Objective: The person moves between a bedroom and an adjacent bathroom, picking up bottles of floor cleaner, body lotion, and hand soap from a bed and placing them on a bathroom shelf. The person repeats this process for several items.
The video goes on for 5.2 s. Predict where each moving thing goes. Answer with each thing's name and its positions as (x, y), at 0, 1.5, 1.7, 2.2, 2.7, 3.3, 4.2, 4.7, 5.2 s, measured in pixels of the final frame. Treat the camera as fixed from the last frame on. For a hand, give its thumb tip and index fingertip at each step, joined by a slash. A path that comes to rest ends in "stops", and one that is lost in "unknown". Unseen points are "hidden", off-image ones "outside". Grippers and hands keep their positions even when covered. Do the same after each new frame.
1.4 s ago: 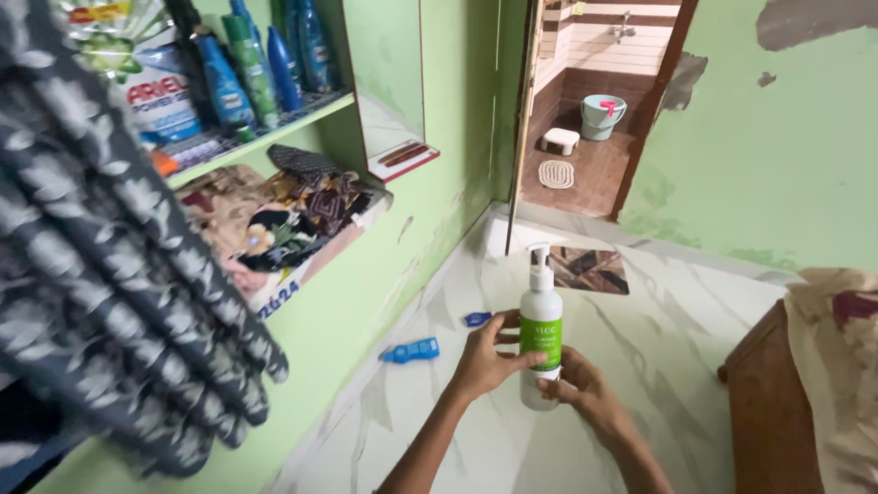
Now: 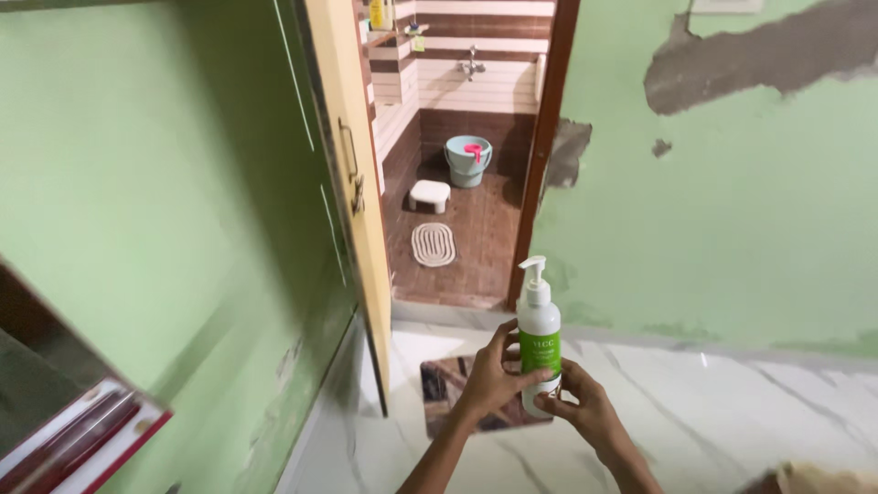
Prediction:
white pump lotion bottle with green label: (539, 344) (469, 91) (458, 86) (432, 56) (421, 32) (402, 21) (345, 9) (333, 13) (331, 12)
left hand: (549, 374)/(525, 320) (473, 105)/(464, 93) (463, 99)/(452, 90) (436, 66)/(428, 60) (424, 42)/(416, 35) (397, 24)/(387, 20) (370, 32)/(354, 33) stops
right hand: (539, 400)/(544, 360) (471, 122)/(471, 114) (462, 113)/(460, 107) (433, 81)/(433, 75) (422, 57)/(421, 52) (404, 37)/(401, 33) (352, 22)/(344, 20) (341, 26)/(333, 25) (341, 27)/(331, 20)

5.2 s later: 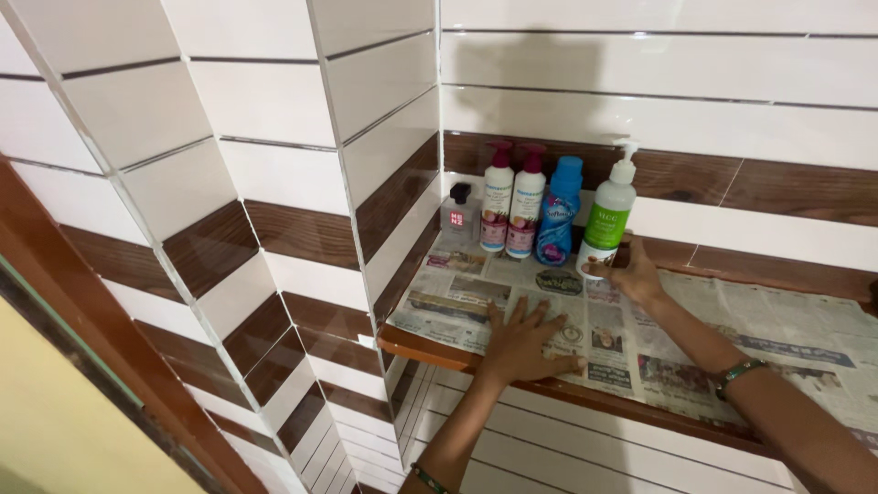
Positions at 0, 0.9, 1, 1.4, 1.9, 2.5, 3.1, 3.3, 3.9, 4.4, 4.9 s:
left hand: (583, 370)/(563, 317) (582, 371)/(558, 318) (581, 371)/(558, 317) (514, 335)/(501, 299) (296, 440)/(254, 415) outside outside outside outside outside outside
right hand: (586, 270)/(616, 238) (587, 272)/(622, 246) (591, 272)/(623, 249) (552, 307)/(567, 279) (352, 424)/(353, 395) outside outside outside outside outside outside

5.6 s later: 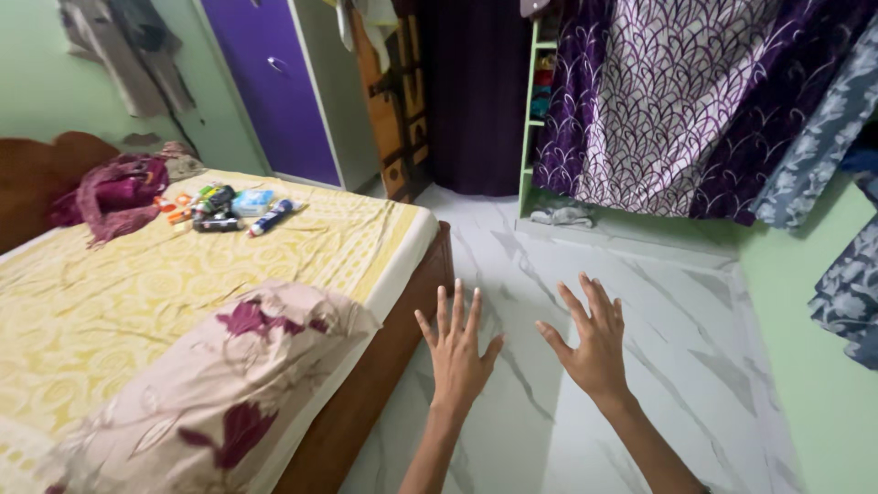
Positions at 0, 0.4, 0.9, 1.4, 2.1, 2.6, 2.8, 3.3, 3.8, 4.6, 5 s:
left hand: (503, 336)/(476, 291) (523, 218)/(505, 186) (502, 146)/(483, 128) (479, 93)/(464, 80) (443, 75)/(430, 63) (394, 70)/(380, 62) (375, 70)/(361, 62) (331, 76)/(317, 70) (295, 91)/(281, 87) (229, 122)/(215, 121) (218, 129)/(207, 127)
right hand: (540, 327)/(562, 286) (547, 209)/(563, 182) (518, 139)/(524, 117) (490, 86)/(494, 69) (446, 67)/(445, 53) (396, 63)/(392, 51) (376, 64)/(371, 52) (329, 70)/(322, 62) (289, 81)/(280, 73) (220, 108)/(208, 103) (211, 146)/(200, 145)

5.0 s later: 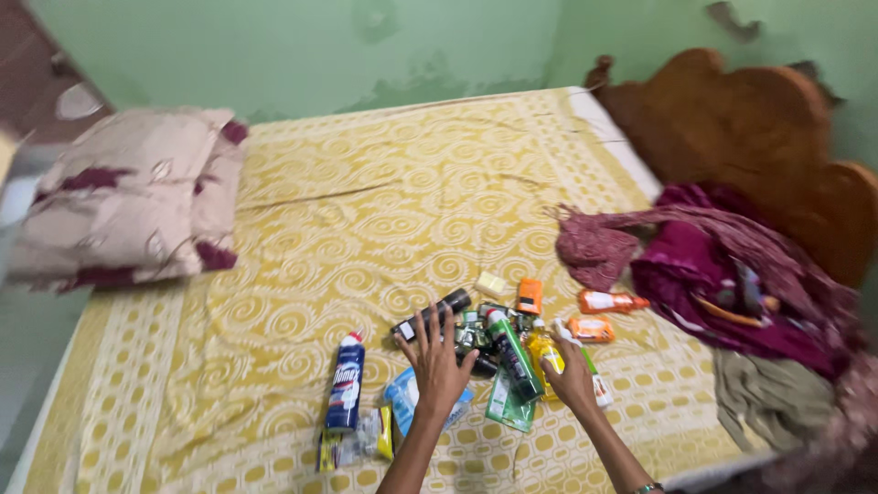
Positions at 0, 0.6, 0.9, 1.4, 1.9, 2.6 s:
green toilet cleaner bottle with red cap: (512, 353) (511, 343) (513, 344) (519, 359) (477, 305) (407, 299)
left hand: (476, 352)/(447, 306) (481, 374)/(449, 339) (482, 376)/(451, 341) (494, 378)/(463, 341) (487, 358)/(446, 320) (431, 357)/(361, 334)
right hand: (542, 360)/(553, 335) (513, 369)/(527, 338) (516, 373)/(527, 347) (523, 374)/(523, 362) (495, 357)/(485, 321) (432, 375)/(415, 330)

